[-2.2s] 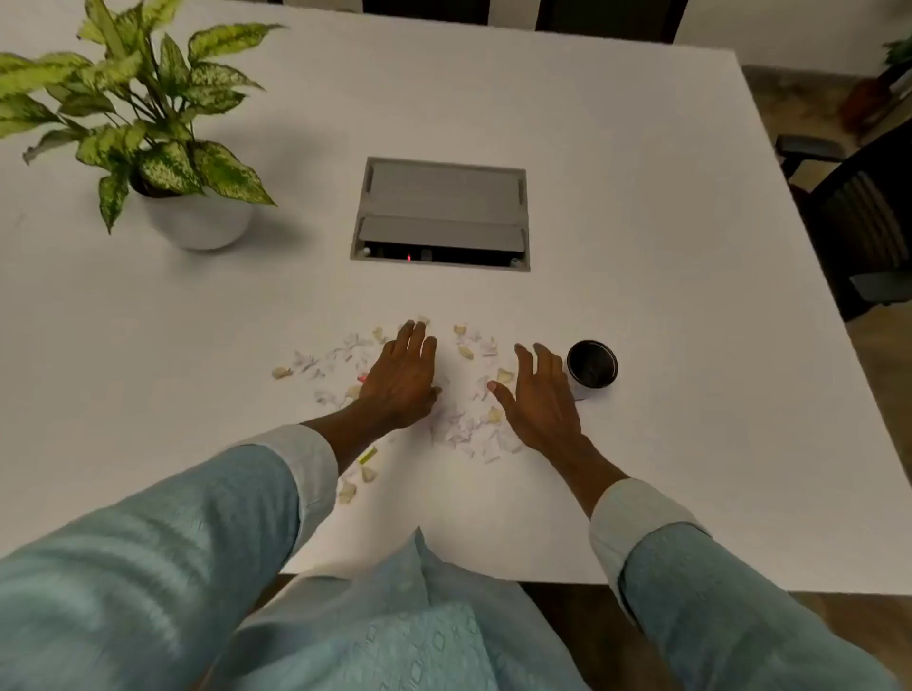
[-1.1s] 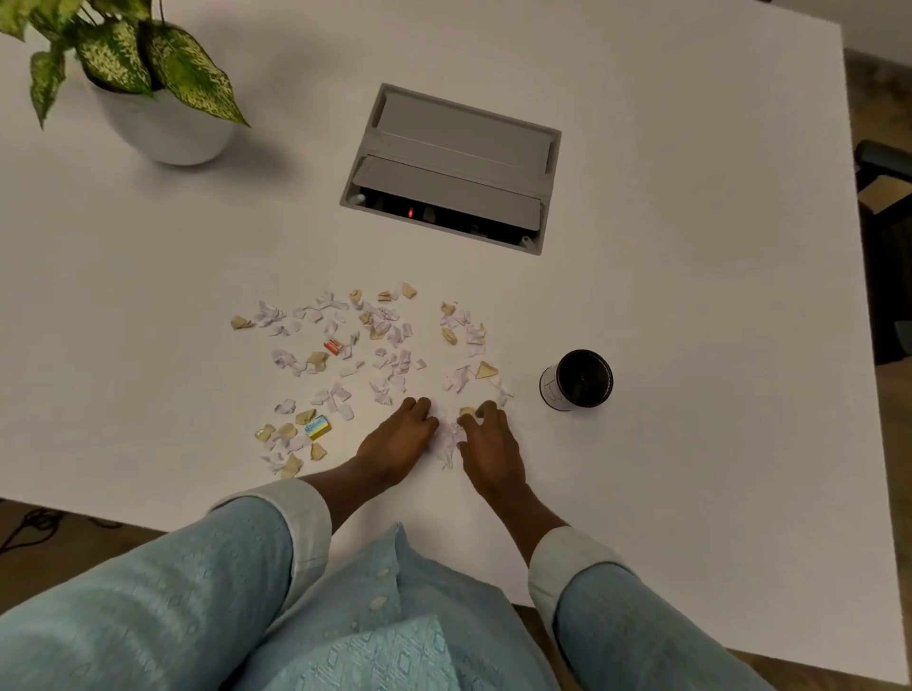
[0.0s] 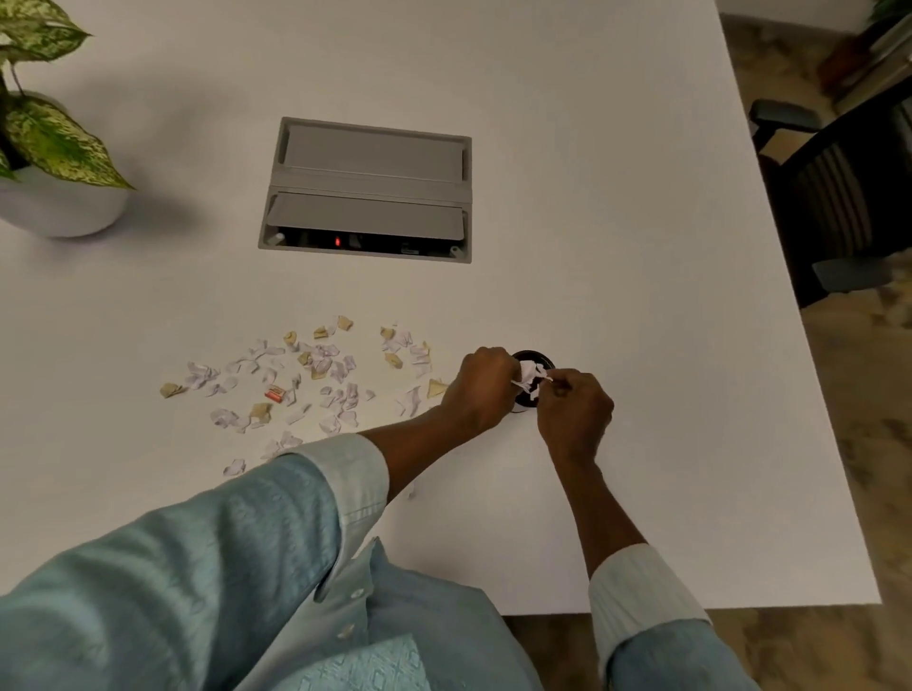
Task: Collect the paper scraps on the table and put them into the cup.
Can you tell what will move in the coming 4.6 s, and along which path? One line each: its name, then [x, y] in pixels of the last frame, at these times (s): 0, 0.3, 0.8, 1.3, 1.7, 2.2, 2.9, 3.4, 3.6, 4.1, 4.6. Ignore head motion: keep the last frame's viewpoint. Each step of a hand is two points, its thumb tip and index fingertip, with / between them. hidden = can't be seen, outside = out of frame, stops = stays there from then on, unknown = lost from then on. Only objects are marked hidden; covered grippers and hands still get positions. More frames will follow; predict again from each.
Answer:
bunch of white paper scraps: hidden hidden hidden [425, 432] [428, 433] [425, 436] [527, 381] [534, 381] [523, 379] stops
left hand: [506, 385]/[509, 385] [522, 384]/[529, 378] [514, 384]/[515, 342] [413, 483]/[390, 386] [411, 489]/[406, 403] [390, 449]/[399, 445] [499, 379]/[499, 377] [527, 387]/[524, 368] [492, 390]/[494, 361] [381, 423]/[376, 360] [399, 410]/[405, 331]
right hand: [552, 387]/[551, 377] [559, 386]/[551, 379] [562, 388]/[553, 373] [443, 460]/[467, 403] [430, 459]/[440, 391] [441, 445]/[436, 438] [538, 383]/[546, 381] [538, 383]/[547, 364] [546, 389]/[545, 366] [409, 462]/[452, 397] [420, 420]/[415, 371]

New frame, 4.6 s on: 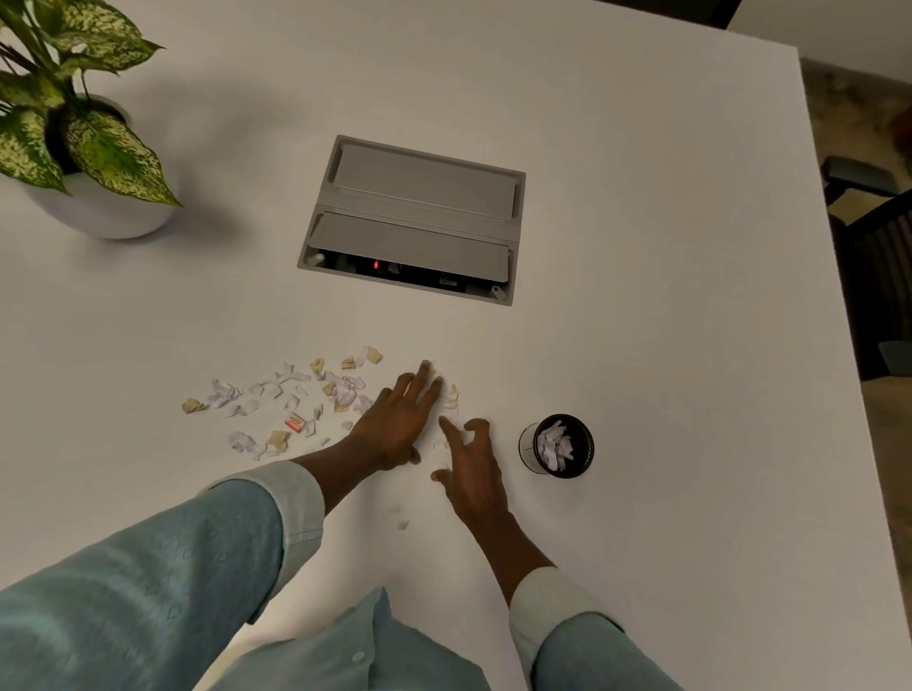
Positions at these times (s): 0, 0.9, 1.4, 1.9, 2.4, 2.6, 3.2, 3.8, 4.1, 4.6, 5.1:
bunch of white and tan paper scraps: [443, 393] [438, 445] [556, 441] [556, 445] [556, 445] [556, 445] [556, 445] hidden hidden hidden hidden
left hand: [419, 456]/[436, 375] [425, 445]/[433, 448] [542, 441]/[545, 435] [528, 451]/[532, 426] [412, 511]/[418, 432] [409, 507]/[419, 430] stops
right hand: [440, 471]/[441, 419] [471, 484]/[465, 484] [579, 455]/[582, 448] [579, 471]/[574, 454] [493, 524]/[508, 474] [498, 539]/[503, 475] [468, 527]/[463, 506] [567, 464]/[561, 459] [553, 457]/[548, 443] [503, 533]/[512, 482] [504, 553]/[497, 523]

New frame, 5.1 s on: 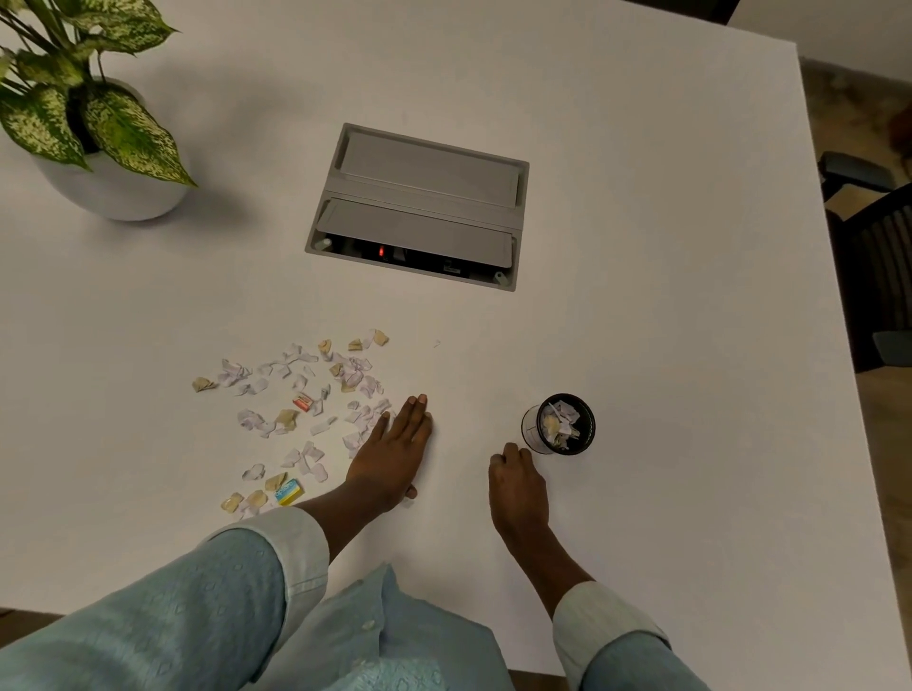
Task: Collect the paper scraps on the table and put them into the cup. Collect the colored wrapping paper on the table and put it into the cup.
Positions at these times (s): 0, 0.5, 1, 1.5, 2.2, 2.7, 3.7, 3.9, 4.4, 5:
blue and yellow wrapper: [289, 492] [289, 492] [289, 492] [289, 492] [289, 492] [289, 492] [289, 492] [289, 492] [304, 487] [321, 481]
left hand: [410, 481]/[424, 409] [411, 480]/[424, 410] [409, 479]/[423, 408] [407, 478]/[422, 407] [412, 482]/[422, 408] [414, 481]/[424, 408] [354, 523]/[292, 463] [336, 536]/[251, 478] [312, 540]/[298, 478] [308, 515]/[313, 487]
right hand: [508, 529]/[501, 499] [557, 434]/[552, 434] [511, 404]/[503, 399] [446, 357]/[444, 342] [449, 376]/[441, 370] [523, 406]/[517, 394] [397, 524]/[426, 455] [388, 524]/[406, 442] [364, 463]/[344, 436] [394, 490]/[388, 492]

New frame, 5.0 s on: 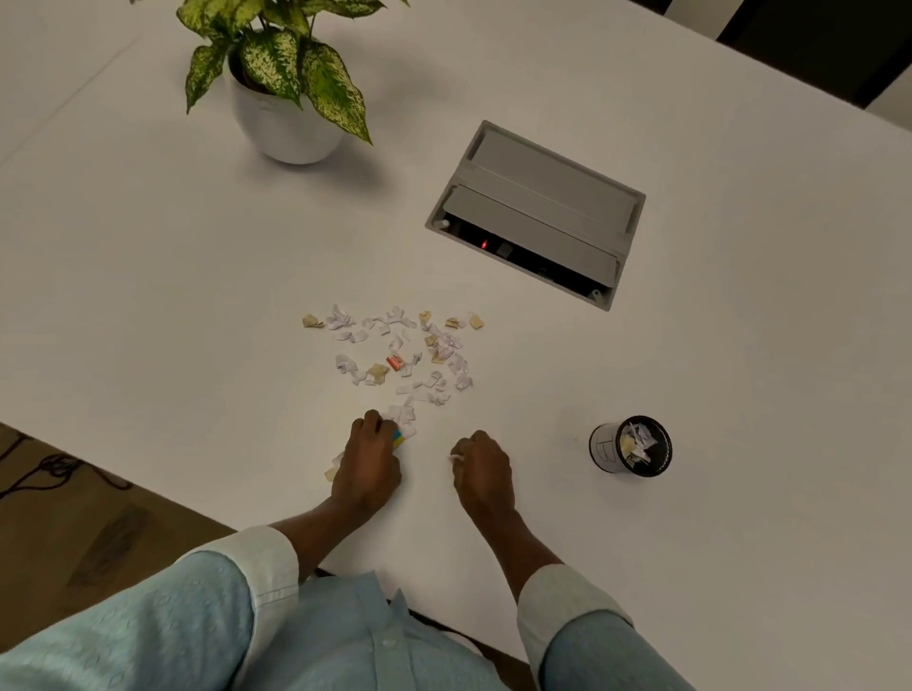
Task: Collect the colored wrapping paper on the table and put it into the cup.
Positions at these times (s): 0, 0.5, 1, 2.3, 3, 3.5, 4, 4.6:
blue and yellow wrapper: [398, 437] [517, 431] [651, 446] [639, 458] stops
bunch of white and tan paper scraps: hidden [354, 469] hidden hidden [366, 458] [376, 448] [470, 426] [655, 443]
left hand: [382, 464]/[391, 440] [500, 446]/[517, 421] [653, 459]/[653, 433] [380, 505]/[329, 431] [362, 465]/[361, 450] [368, 451]/[374, 451] [477, 433]/[480, 427] [655, 448]/[654, 439]
right hand: [463, 463]/[457, 464] [567, 478]/[572, 471] [665, 458]/[672, 451] [424, 502]/[469, 448] [387, 438]/[400, 399] [422, 436]/[421, 434] [538, 450]/[547, 447] [668, 455]/[674, 448]

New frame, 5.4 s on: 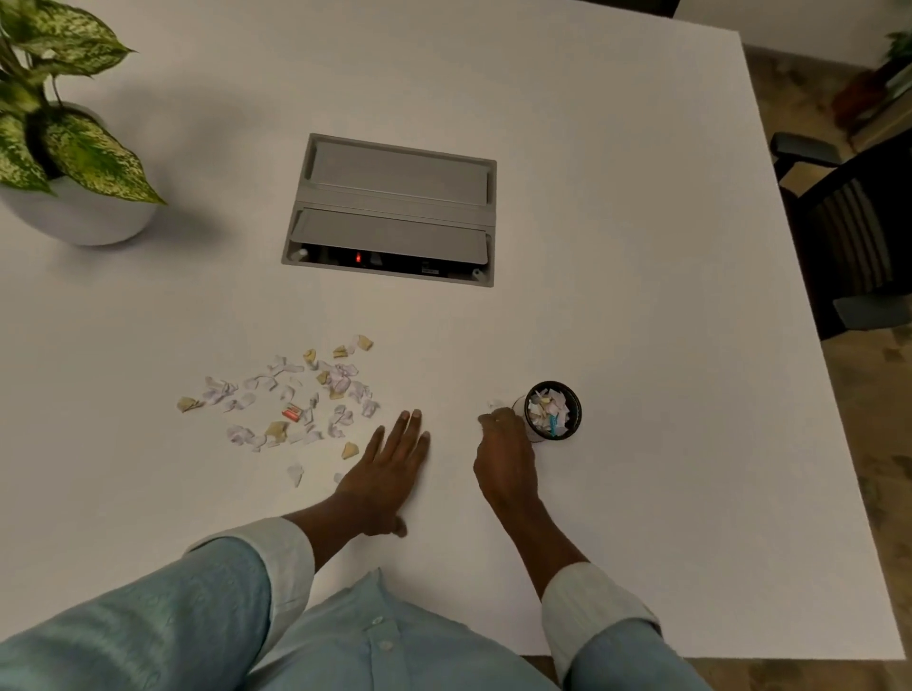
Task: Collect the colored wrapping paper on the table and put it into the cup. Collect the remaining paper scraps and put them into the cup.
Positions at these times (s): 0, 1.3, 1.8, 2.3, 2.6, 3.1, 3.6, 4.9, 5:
bunch of white and tan paper scraps: [285, 430] [285, 430] [285, 430] [285, 430] [285, 430] [310, 431] [327, 438] [558, 412] [554, 412]
left hand: [410, 527]/[423, 428] [383, 532]/[420, 427] [384, 529]/[421, 427] [384, 493]/[382, 453] [322, 504]/[264, 454] [307, 477]/[272, 424] [298, 465]/[304, 463] [547, 410]/[556, 399] [533, 405]/[547, 395]
right hand: [489, 456]/[483, 430] [540, 409]/[549, 399] [507, 419]/[537, 407] [465, 443]/[470, 421] [366, 495]/[393, 428] [331, 458]/[343, 392] [347, 439]/[341, 435] [577, 418]/[576, 406] [582, 417]/[576, 407]

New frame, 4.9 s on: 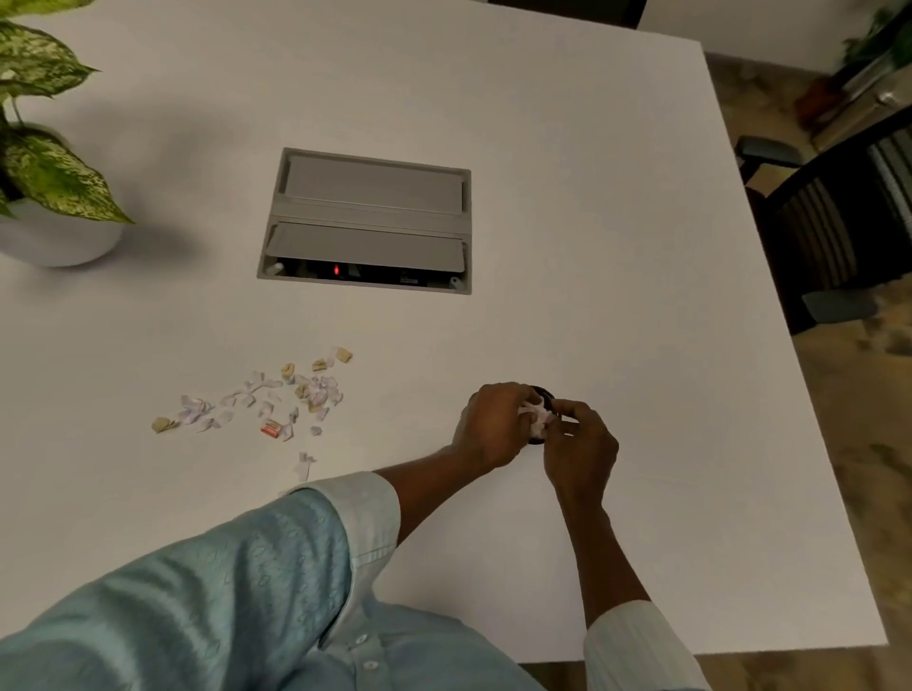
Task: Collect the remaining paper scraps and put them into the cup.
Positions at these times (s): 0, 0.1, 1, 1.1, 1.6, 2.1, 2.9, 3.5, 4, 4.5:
bunch of white and orange paper scraps: [295, 410] [295, 410] [295, 410] [295, 410] [296, 417] [315, 436] [518, 419] [531, 411] [531, 411] hidden
left hand: [526, 415]/[534, 403] [512, 410]/[525, 399] [294, 463]/[250, 415] [293, 461]/[254, 412] [288, 444]/[289, 432] [284, 454]/[286, 453] [506, 418]/[502, 411] [509, 411]/[523, 405] [411, 514]/[411, 438] [392, 485]/[394, 450]
right hand: [556, 421]/[555, 409] [561, 420]/[555, 410] [334, 439]/[331, 391] [325, 436]/[319, 390] [330, 437]/[301, 405] [348, 435]/[342, 438] [525, 429]/[528, 425] [566, 436]/[560, 409] [496, 443]/[520, 412] [495, 434]/[502, 409]

